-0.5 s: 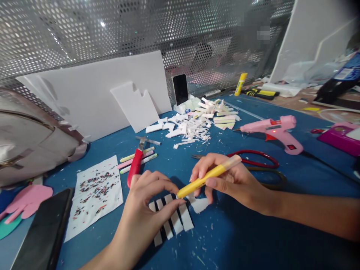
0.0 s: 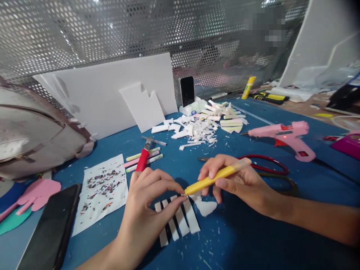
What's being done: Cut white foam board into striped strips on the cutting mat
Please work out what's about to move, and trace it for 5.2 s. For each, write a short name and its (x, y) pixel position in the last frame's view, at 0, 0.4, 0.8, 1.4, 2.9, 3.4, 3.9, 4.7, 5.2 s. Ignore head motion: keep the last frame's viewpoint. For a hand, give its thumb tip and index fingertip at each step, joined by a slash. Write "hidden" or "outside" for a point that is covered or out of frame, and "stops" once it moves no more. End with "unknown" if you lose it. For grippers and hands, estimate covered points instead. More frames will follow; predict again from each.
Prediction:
yellow pen-style craft knife: (217, 176) (216, 176) (217, 175) (214, 174) (216, 176) (215, 175) (215, 175) (216, 175) (223, 181)
left hand: (182, 191)/(183, 194) (179, 192)/(183, 195) (179, 194)/(183, 199) (180, 191)/(183, 193) (175, 191)/(178, 197) (181, 193)/(184, 196) (181, 194)/(187, 200) (174, 187)/(173, 186) (192, 134)/(195, 136)
right hand: (218, 180)/(213, 179) (216, 179)/(213, 178) (216, 179)/(212, 179) (212, 175)/(209, 175) (213, 177)/(210, 179) (211, 176)/(209, 178) (211, 177)/(210, 178) (212, 175)/(209, 177) (217, 185)/(213, 184)

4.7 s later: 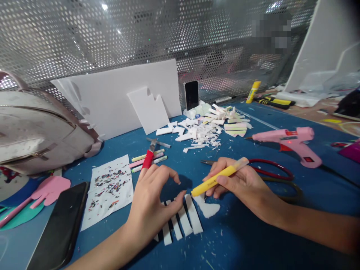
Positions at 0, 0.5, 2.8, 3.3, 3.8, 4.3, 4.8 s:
yellow pen-style craft knife: (219, 178) (226, 183) (153, 208) (150, 209) (151, 206) (162, 200) (158, 212)
left hand: (179, 188)/(178, 187) (196, 138)/(199, 140) unknown
right hand: (216, 178)/(213, 179) (220, 187)/(217, 186) (143, 224)/(148, 224) (138, 223)/(145, 226) (141, 226)/(145, 225) (154, 216)/(156, 220) (151, 222)/(157, 228)

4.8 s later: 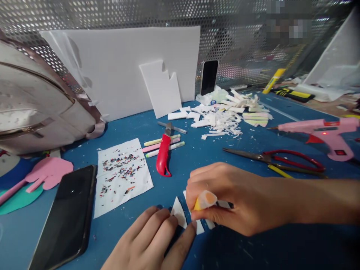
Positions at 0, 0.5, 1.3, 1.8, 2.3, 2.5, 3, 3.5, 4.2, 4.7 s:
yellow pen-style craft knife: (201, 202) (203, 195) (220, 190) (211, 198) (213, 184) (212, 192) (220, 178) (247, 158) (255, 160) (249, 154)
left hand: (184, 256)/(196, 226) outside/(194, 227) outside/(211, 223) (211, 268)/(210, 219) outside/(209, 219) outside/(210, 219) outside/(211, 220) outside/(212, 221) (226, 265)/(229, 210) unknown
right hand: (195, 213)/(204, 221) (198, 212)/(203, 216) (216, 206)/(219, 210) (205, 204)/(218, 210) (208, 194)/(212, 199) (206, 205)/(215, 212) (209, 199)/(212, 204) (232, 173)/(228, 180) (244, 169)/(229, 165) (246, 158)/(238, 169)

